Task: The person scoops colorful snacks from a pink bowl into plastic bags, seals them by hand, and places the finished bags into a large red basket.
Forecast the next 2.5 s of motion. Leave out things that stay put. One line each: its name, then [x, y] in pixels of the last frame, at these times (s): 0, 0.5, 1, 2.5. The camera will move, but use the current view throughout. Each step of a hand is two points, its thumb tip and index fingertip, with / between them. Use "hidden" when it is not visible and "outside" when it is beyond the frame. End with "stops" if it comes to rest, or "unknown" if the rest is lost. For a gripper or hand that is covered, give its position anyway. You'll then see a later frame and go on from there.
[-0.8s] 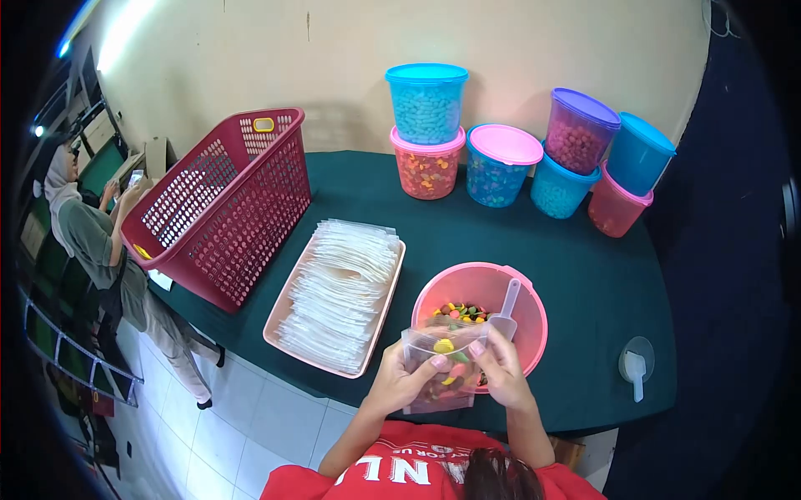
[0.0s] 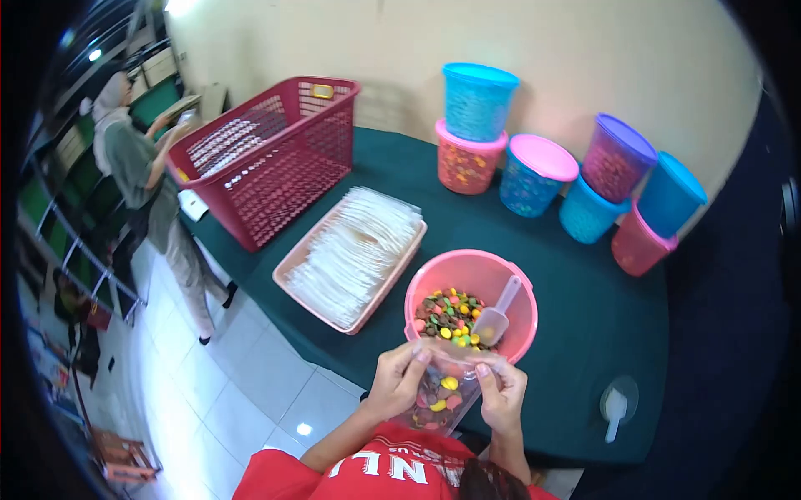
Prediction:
clear plastic bag of colorful snacks: [443, 389] [343, 427] [208, 438] [142, 226]
left hand: [428, 353]/[440, 354] [349, 402]/[353, 396] [205, 419]/[206, 416] [135, 245]/[146, 236]
right hand: [479, 366]/[468, 361] [354, 401]/[357, 392] [206, 416]/[217, 416] [147, 221]/[151, 209]

